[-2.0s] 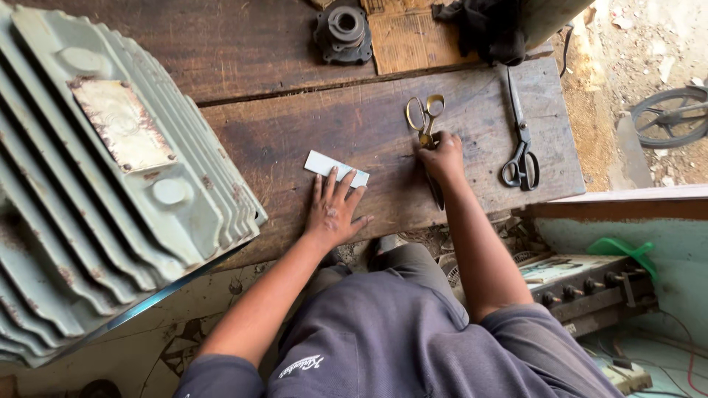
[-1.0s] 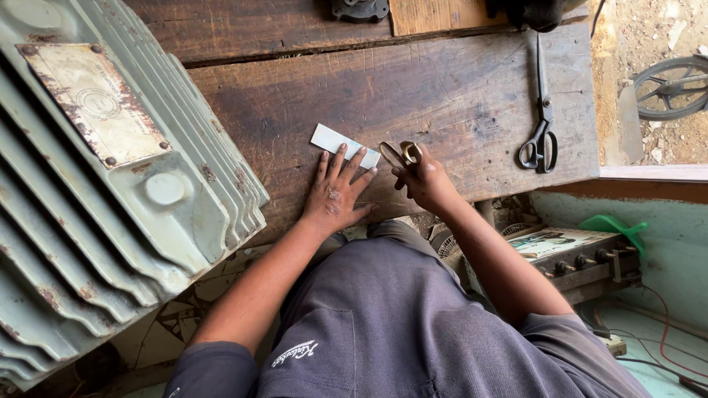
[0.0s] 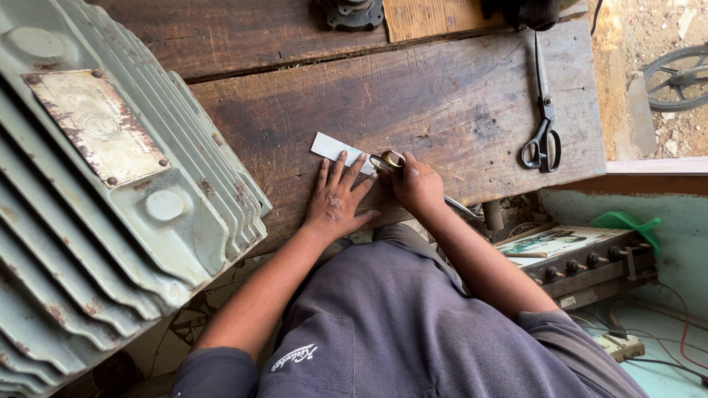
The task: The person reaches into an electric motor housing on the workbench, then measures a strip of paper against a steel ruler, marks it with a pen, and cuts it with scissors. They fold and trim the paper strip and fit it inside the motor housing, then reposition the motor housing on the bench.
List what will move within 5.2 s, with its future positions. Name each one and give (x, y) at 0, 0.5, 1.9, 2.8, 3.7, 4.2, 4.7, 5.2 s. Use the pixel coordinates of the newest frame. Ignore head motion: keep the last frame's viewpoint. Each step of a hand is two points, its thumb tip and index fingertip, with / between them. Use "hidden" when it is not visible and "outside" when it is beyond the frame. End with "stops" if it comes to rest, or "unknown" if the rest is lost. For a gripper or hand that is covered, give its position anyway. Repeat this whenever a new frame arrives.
gold-handled scissors: (416, 180) (416, 181) (414, 187) (416, 179) (419, 164) (413, 176) (413, 171) (417, 152)
left hand: (377, 215)/(375, 176) (378, 222)/(376, 177) (371, 234)/(374, 175) (369, 230)/(373, 175) (366, 233)/(377, 179) (369, 236)/(380, 183) (367, 234)/(374, 185) (371, 219)/(375, 174)
right hand: (387, 172)/(403, 165) (389, 174)/(401, 166) (386, 180)/(402, 175) (384, 174)/(401, 168) (387, 152)/(406, 146) (382, 167)/(398, 159) (381, 163)/(391, 150) (384, 139)/(400, 131)

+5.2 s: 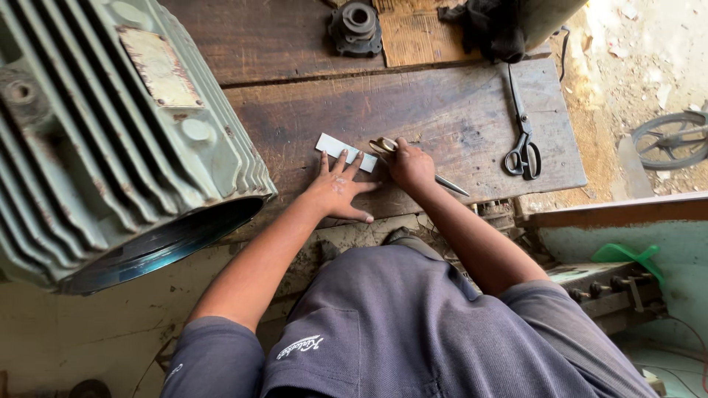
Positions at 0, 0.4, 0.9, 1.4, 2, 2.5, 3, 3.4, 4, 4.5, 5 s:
gold-handled scissors: (412, 163) (443, 175) (486, 176) (456, 160) (424, 163) (426, 164) (424, 163) (424, 163) (425, 167) stops
white paper strip: (345, 153) (350, 156) (334, 137) (349, 154) (352, 151) (358, 153) (358, 155) (356, 156) (357, 153) (359, 157) (368, 159)
left hand: (369, 222)/(374, 184) (350, 165)/(355, 149) (338, 154)/(325, 153) (365, 176)/(366, 152) (384, 170)/(380, 151) (386, 172)/(378, 154) (378, 172)/(378, 160) (376, 174)/(379, 161) (384, 175)/(379, 160) (385, 177)/(376, 141) (386, 175)/(366, 129)
right hand: (382, 150)/(397, 145) (412, 175)/(423, 175) (443, 185)/(447, 177) (417, 170)/(423, 163) (397, 167)/(406, 159) (400, 169)/(411, 160) (400, 172)/(409, 165) (399, 175)/(408, 165) (399, 171)/(409, 163) (400, 175)/(413, 172) (403, 171)/(413, 161)

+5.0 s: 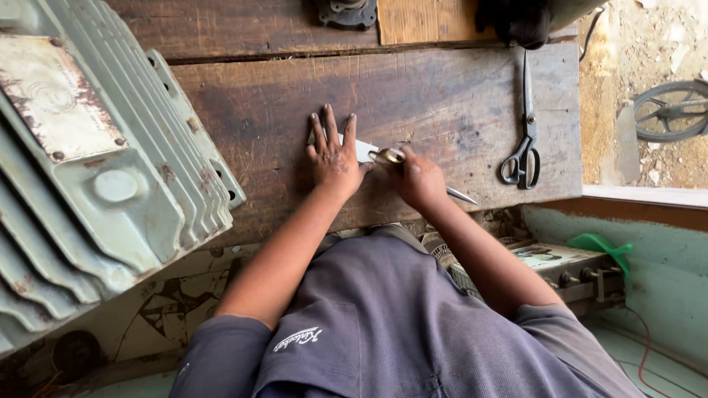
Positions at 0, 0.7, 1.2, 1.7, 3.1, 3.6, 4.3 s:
gold-handled scissors: (416, 174) (420, 158) (415, 166) (414, 166) (537, 144) (549, 143) (549, 143)
white paper strip: (352, 148) (353, 143) (350, 144) (347, 147) (364, 203) (426, 201) (524, 309)
left hand: (371, 167)/(352, 114) (371, 163)/(356, 110) (370, 165)/(349, 112) (369, 166)/(351, 114) (355, 183)/(353, 181) (393, 226)/(394, 219) (470, 360)/(496, 368)
right hand: (391, 163)/(402, 152) (389, 143)/(402, 133) (383, 162)/(396, 154) (381, 159)/(398, 154) (539, 157)/(516, 150) (459, 222)/(461, 167) (572, 261)/(559, 264)

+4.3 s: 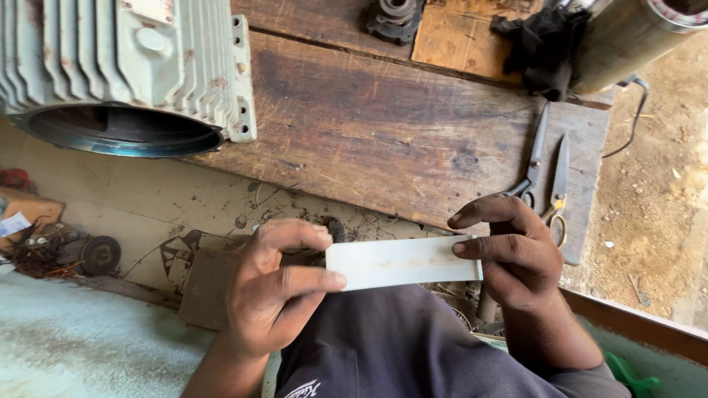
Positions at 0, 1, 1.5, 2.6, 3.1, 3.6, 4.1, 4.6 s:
white paper strip: (404, 262) (284, 147) (264, 164) hidden (132, 219) (152, 209) (135, 192) (93, 204)
left hand: (331, 280)/(337, 274) (255, 170)/(254, 161) (241, 176)/(237, 170) (154, 175)/(153, 168) (143, 206)/(147, 205) (157, 193)/(164, 189) (148, 190)/(151, 187) (119, 200)/(117, 199)
right hand: (484, 256)/(462, 244) (264, 180)/(237, 145) (248, 197)/(228, 160) (143, 184)/(140, 160) (113, 222)/(117, 211) (136, 208)/(150, 197) (112, 202)/(125, 191) (61, 209)/(63, 204)

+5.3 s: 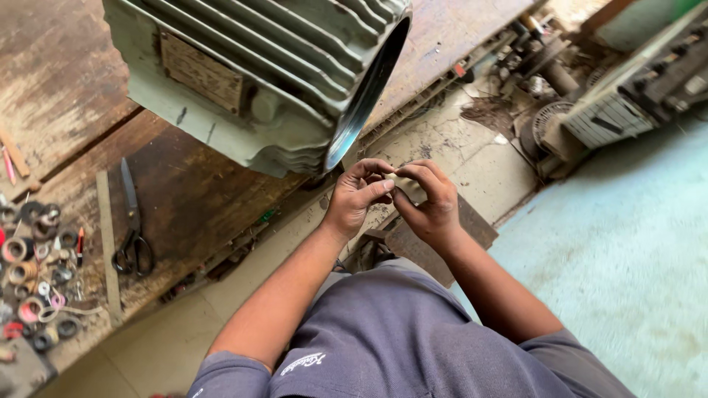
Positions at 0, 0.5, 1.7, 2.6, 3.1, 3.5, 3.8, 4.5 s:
white paper strip: (393, 179) (360, 117) (361, 129) (335, 116) (318, 108) (316, 106) (320, 106) hidden
left hand: (386, 184)/(387, 171) (363, 181)/(338, 151) (365, 212)/(345, 169) (364, 213)/(342, 175) (360, 214)/(343, 175) stops
right hand: (395, 189)/(400, 171) (343, 119)/(343, 103) (313, 113)/(313, 104) (317, 119)/(317, 112) (327, 125)/(330, 116) (317, 119)/(320, 105) (322, 122)/(330, 109) (314, 113)/(306, 101)

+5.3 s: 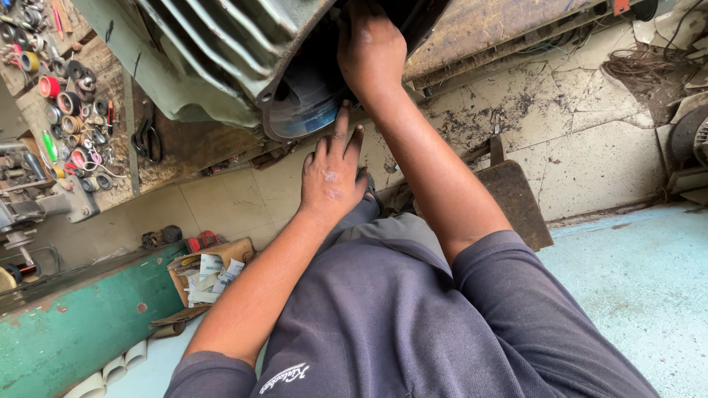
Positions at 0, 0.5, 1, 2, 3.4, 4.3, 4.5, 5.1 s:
green finned motor housing: (254, 42) (254, 42) (254, 42) (254, 42) outside outside stops
left hand: (361, 178)/(355, 130) (362, 179)/(356, 132) (360, 177)/(356, 130) (247, 148)/(222, 135) outside (274, 35)/(282, 32) outside (345, 3)/outside
right hand: (343, 21)/(349, 7) (339, 17)/(344, 3) (334, 8)/(345, 5) (337, 125)/(355, 95) (341, 90)/(395, 59) (385, 139)/(383, 135) (280, 124)/(280, 109) (287, 69)/(283, 22)

